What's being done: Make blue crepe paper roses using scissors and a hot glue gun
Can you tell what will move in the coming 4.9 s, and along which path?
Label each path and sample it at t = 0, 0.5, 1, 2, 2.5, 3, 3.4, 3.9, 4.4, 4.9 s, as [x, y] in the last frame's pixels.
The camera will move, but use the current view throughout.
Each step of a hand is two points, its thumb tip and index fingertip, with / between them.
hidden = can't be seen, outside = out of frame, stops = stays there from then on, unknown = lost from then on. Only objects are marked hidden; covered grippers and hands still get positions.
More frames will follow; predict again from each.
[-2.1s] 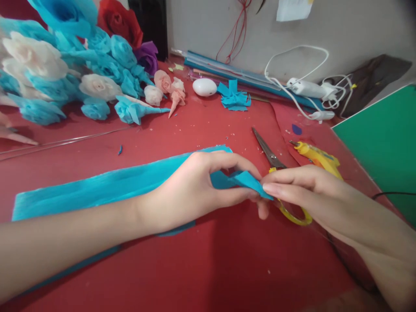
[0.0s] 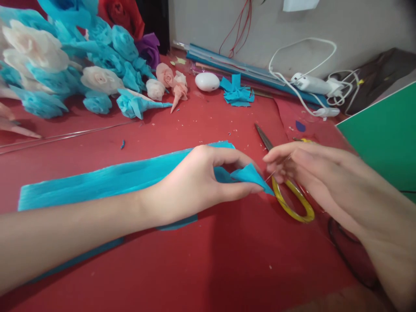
right hand: [279, 152]/[265, 166] [294, 147]/[272, 169] unknown

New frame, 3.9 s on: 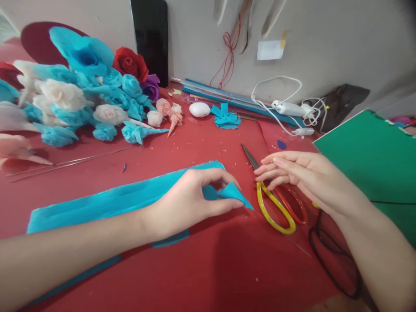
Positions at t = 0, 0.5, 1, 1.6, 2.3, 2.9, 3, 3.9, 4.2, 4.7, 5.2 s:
right hand: [272, 156]/[264, 165] [270, 162]/[264, 165] [265, 170]/[266, 158] [271, 159]/[266, 158] [265, 171]/[265, 160] [264, 174]/[264, 167] [263, 175]/[265, 172] [270, 155]/[262, 168] [269, 157]/[262, 165] [265, 167]/[264, 168] [266, 170]/[265, 165]

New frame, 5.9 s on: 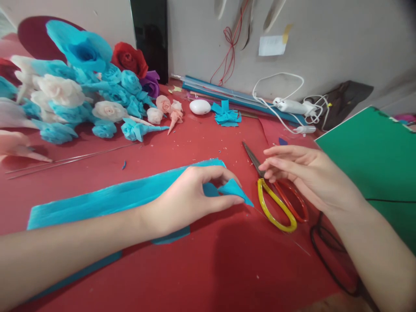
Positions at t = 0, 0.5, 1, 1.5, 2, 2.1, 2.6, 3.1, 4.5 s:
blue crepe paper rose on wire stem: [233, 189] [233, 188] [233, 189] [233, 189] [234, 188] [234, 188] [234, 188] [239, 183] [255, 189]
left hand: [244, 201]/[237, 194] [243, 200]/[237, 194] [244, 200]/[236, 194] [244, 200]/[236, 194] [244, 199]/[238, 195] [243, 198]/[238, 195] [243, 199]/[236, 197] [245, 199]/[242, 197] [270, 196]/[268, 192]
right hand: [268, 160]/[264, 155] [272, 160]/[265, 156] [271, 165]/[260, 148] [265, 164]/[266, 151] [249, 195]/[243, 203] [246, 200]/[239, 205] [242, 206]/[237, 211] [242, 198]/[238, 198] [252, 200]/[256, 196]

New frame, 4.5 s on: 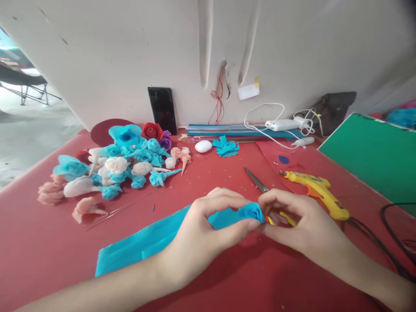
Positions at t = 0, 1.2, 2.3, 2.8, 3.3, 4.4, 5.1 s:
blue crepe paper rose on wire stem: [252, 214] [249, 200] [235, 220] [242, 234] [259, 215] [269, 205] [266, 205]
blue crepe paper petal: [198, 264] [198, 264] hidden [217, 246] [249, 205] [270, 189] [271, 191]
left hand: [259, 219]/[259, 217] [248, 207]/[237, 206] unknown
right hand: [255, 223]/[258, 219] [256, 214]/[243, 212] [243, 228]/[243, 232] [250, 241]/[249, 245] [264, 228]/[262, 232] [275, 217]/[275, 228] [271, 220]/[275, 233]

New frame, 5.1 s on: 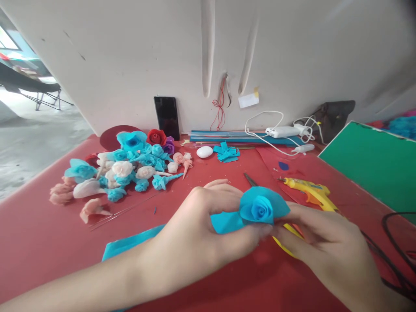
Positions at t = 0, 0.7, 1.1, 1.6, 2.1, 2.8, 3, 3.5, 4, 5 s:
blue crepe paper rose on wire stem: [260, 210] [256, 210] [254, 201] [255, 199] [257, 200] [264, 235] [264, 234] [267, 237] [267, 235] [265, 239]
blue crepe paper petal: [265, 197] [269, 201] [268, 207] [268, 208] [268, 219] [258, 241] [261, 244] [264, 248] [261, 247] [260, 256]
left hand: [272, 226]/[273, 239] [266, 223]/[266, 242] [265, 223]/[264, 239] [267, 220]/[268, 236] [249, 226]/[270, 189] [255, 246]/[265, 251] [259, 248]/[264, 251] [254, 245]/[270, 255] [262, 249]/[270, 251] [275, 264]/[270, 260]
right hand: [265, 224]/[268, 237] [264, 228]/[263, 234] [261, 231]/[259, 231] [263, 227]/[265, 239] [265, 232]/[268, 247] [265, 253]/[269, 262] [265, 254]/[266, 255] [264, 251]/[265, 258] [268, 252]/[267, 259] [269, 263]/[268, 267]

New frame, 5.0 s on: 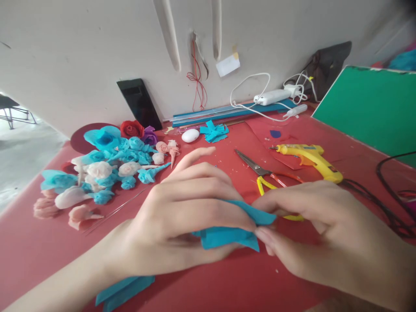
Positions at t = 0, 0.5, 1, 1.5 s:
left hand: [253, 239]/[249, 235] [253, 240]/[250, 233] [239, 227]/[250, 234] [242, 223]/[248, 232]
right hand: [255, 236]/[252, 239] [254, 229]/[256, 233] [264, 221]/[273, 241] [267, 222]/[273, 245]

